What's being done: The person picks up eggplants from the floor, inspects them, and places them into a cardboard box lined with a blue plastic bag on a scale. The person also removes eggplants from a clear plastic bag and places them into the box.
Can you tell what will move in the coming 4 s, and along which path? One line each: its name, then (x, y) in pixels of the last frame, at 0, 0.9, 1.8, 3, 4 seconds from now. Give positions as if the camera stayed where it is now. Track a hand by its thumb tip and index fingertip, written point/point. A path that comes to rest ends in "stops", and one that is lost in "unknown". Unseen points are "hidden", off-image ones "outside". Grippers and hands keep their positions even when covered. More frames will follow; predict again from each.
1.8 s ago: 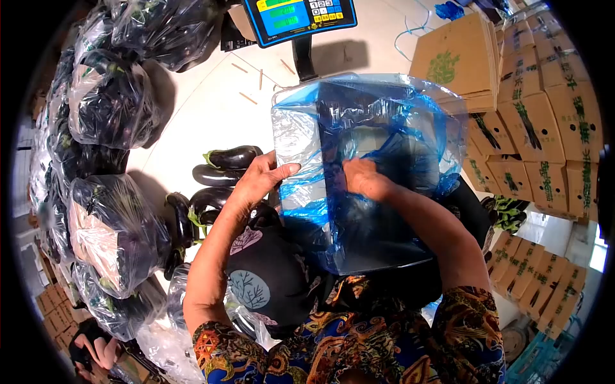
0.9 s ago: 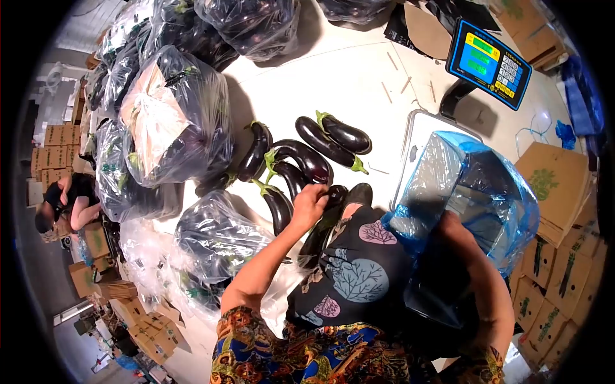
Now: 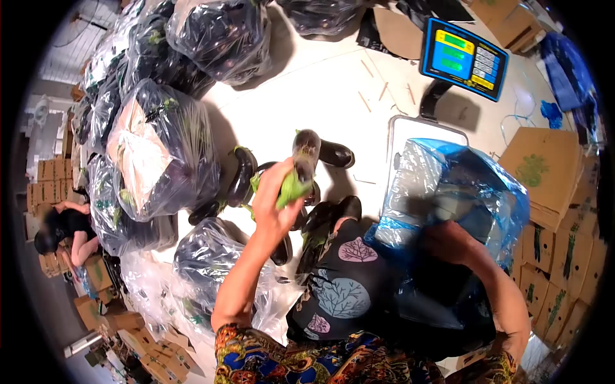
long eggplant with a yellowish scar: (303, 163) (508, 253) hidden hidden hidden
short plump eggplant: (333, 154) hidden (332, 153) (372, 160) (313, 165)
left hand: (307, 188)/(292, 165) (441, 250)/(442, 193) (316, 158)/(325, 133) (380, 200)/(351, 138) (326, 175)/(312, 152)
right hand: (427, 244)/(428, 241) (513, 236)/(476, 229) (414, 212)/(414, 205) (417, 235)/(414, 205) (374, 207)/(372, 200)

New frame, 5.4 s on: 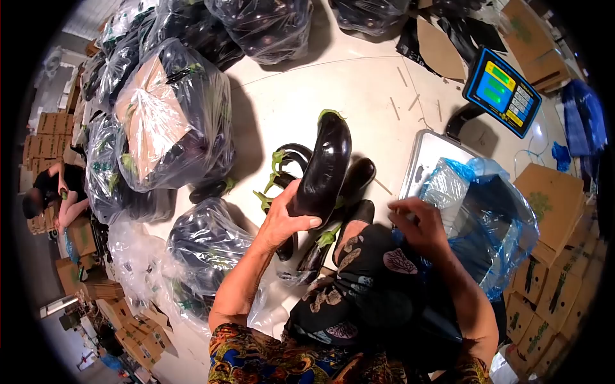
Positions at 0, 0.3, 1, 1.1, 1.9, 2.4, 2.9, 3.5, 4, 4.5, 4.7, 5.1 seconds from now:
thick curved dark eggplant: (325, 166) (361, 179) (261, 160) (252, 167) stops
large hooked purple eggplant: (297, 154) (297, 154) (297, 154) (297, 154) (282, 158) (284, 139) (282, 131) stops
curved purple eggplant with a long stem: (285, 180) (285, 180) (285, 180) (285, 180) (285, 180) (285, 180) (285, 180) (285, 180) (286, 181) (253, 207) (254, 210) (279, 214)
slender curved dark eggplant: (284, 245) (284, 245) (284, 245) (284, 245) (284, 245) (284, 245) (284, 245) (265, 217) (278, 225) stops
slim straight eggplant: (313, 257) (313, 257) (313, 257) (313, 257) (313, 257) (313, 257) (316, 254) (313, 241) stops
left hand: (318, 223)/(316, 181) (350, 237)/(342, 188) (265, 178)/(253, 161) (286, 193)/(275, 175) (270, 159)/(280, 150) (295, 162)/(275, 142) (318, 272)/(306, 250) (288, 223)/(266, 216) (297, 193)/(279, 182) (234, 216)/(256, 202) (235, 215)/(262, 203) (242, 199)/(291, 194)
right hand: (393, 219)/(395, 208) (373, 202)/(365, 181) (399, 219)/(397, 210) (393, 221)/(391, 213) (383, 231)/(379, 223) (381, 228)/(379, 222) (382, 232)/(379, 226) (381, 236)/(380, 229) (384, 229)/(380, 225) (383, 231)/(380, 226) (380, 236)/(380, 229) (384, 217)/(384, 201)

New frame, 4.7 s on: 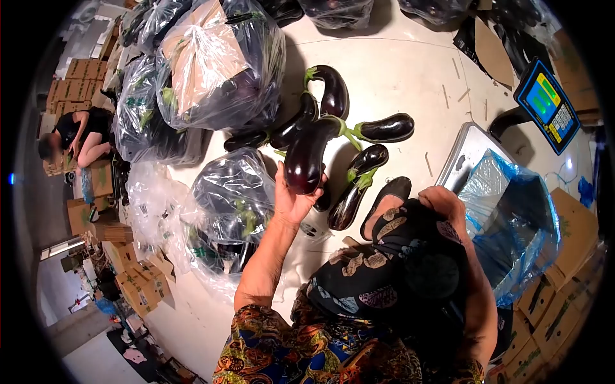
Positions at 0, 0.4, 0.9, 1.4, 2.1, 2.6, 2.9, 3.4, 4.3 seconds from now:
curved purple eggplant with a long stem: (307, 154) (347, 158) (466, 176) (522, 129) (541, 198) (504, 240) (501, 229) hidden hidden
left hand: (279, 160)/(310, 153) (300, 138)/(350, 145) (411, 141)/(430, 145) (453, 160)/(435, 104) (479, 181)/(474, 189) (412, 179)/(411, 179) (376, 206)/(378, 204) (339, 221)/(341, 216) (267, 204)/(251, 205)
right hand: (425, 208)/(425, 201) (432, 189)/(435, 173) (437, 175)/(456, 130) (475, 154)/(468, 121) (532, 206)/(521, 184) (493, 236)/(505, 229) (482, 227)/(513, 216) (488, 224)/(506, 209) (487, 242)/(492, 230)

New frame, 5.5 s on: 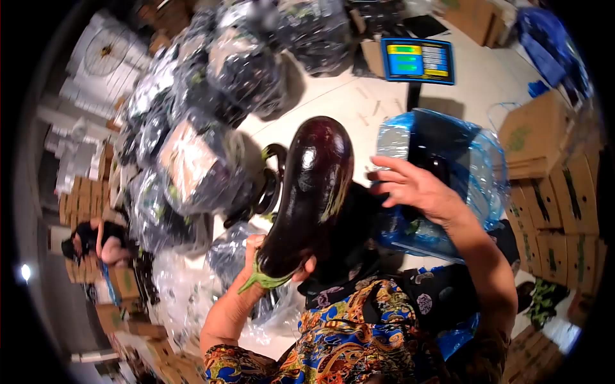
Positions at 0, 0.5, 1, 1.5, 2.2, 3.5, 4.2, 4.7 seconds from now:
large purple eggplant with a tan scar: (307, 197) (385, 198) (407, 168) (418, 160) (391, 154) (297, 179) stops
left hand: (255, 236)/(316, 235) (345, 224)/(396, 227) (400, 219)/(385, 160) (392, 201)/(389, 139) (355, 141)/(366, 123) (286, 257)/(286, 255) (280, 291)/(264, 287) (237, 289)/(252, 290)
right hand: (391, 189)/(374, 164) (478, 131)/(441, 131) (497, 121)/(462, 113) (507, 119)/(468, 117) (479, 120)/(437, 131) (397, 176)/(394, 177) (406, 183)/(401, 184) (394, 185)/(392, 187)

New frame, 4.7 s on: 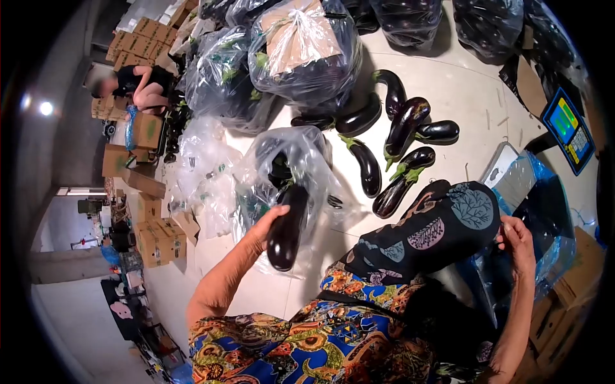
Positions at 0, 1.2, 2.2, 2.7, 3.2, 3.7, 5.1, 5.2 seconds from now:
long dark streaked eggplant: (286, 227) outside outside hidden hidden hidden hidden hidden
large dark eggplant with a thin scar: hidden hidden hidden hidden (288, 209) (290, 217) (528, 244) (532, 245)
left hand: (286, 208)/(298, 214) (550, 347)/(509, 355) (459, 118)/(457, 116) (292, 210)/(292, 211) (299, 224)/(288, 210) (309, 215)/(300, 202) (551, 167)/(545, 139) (555, 183)/(547, 164)
right hand: (508, 222)/(502, 220) (510, 370)/(525, 373) (441, 378)/(436, 380) (452, 368)/(450, 365) (508, 349)/(507, 346) (541, 330)/(543, 324) (508, 314)/(549, 270) (515, 301)/(558, 287)

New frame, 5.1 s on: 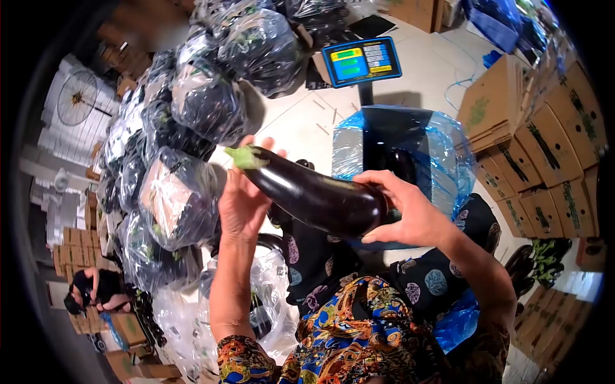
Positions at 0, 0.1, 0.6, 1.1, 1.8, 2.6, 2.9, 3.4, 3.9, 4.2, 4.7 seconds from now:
large dark eggplant with a thin scar: (312, 195) (326, 188) (375, 174) (391, 193) (410, 203) (412, 183) (412, 183) (412, 183) (412, 183) (412, 183) hidden
long glossy dark eggplant: hidden hidden hidden hidden hidden hidden hidden (246, 320) (237, 260) (287, 229) (385, 175)
left hand: (231, 167)/(256, 139) (263, 156)/(286, 139) (366, 129)/(365, 112) (401, 158)/(402, 150) (421, 185)/(405, 163) (263, 318)/(265, 318) (255, 286)/(248, 288) (241, 311)/(245, 309) (157, 289)/(168, 283) (182, 174)/(194, 179) (335, 117)/(339, 120)
right hand: (369, 241)/(357, 180) (383, 222)/(376, 174) (402, 231)/(407, 184) (440, 194)/(439, 177) (448, 191)/(448, 170) (376, 218)/(371, 200) (351, 226)/(347, 208) (337, 231)/(331, 213) (310, 235)/(300, 191) (359, 198)/(332, 198) (436, 175)/(401, 185)

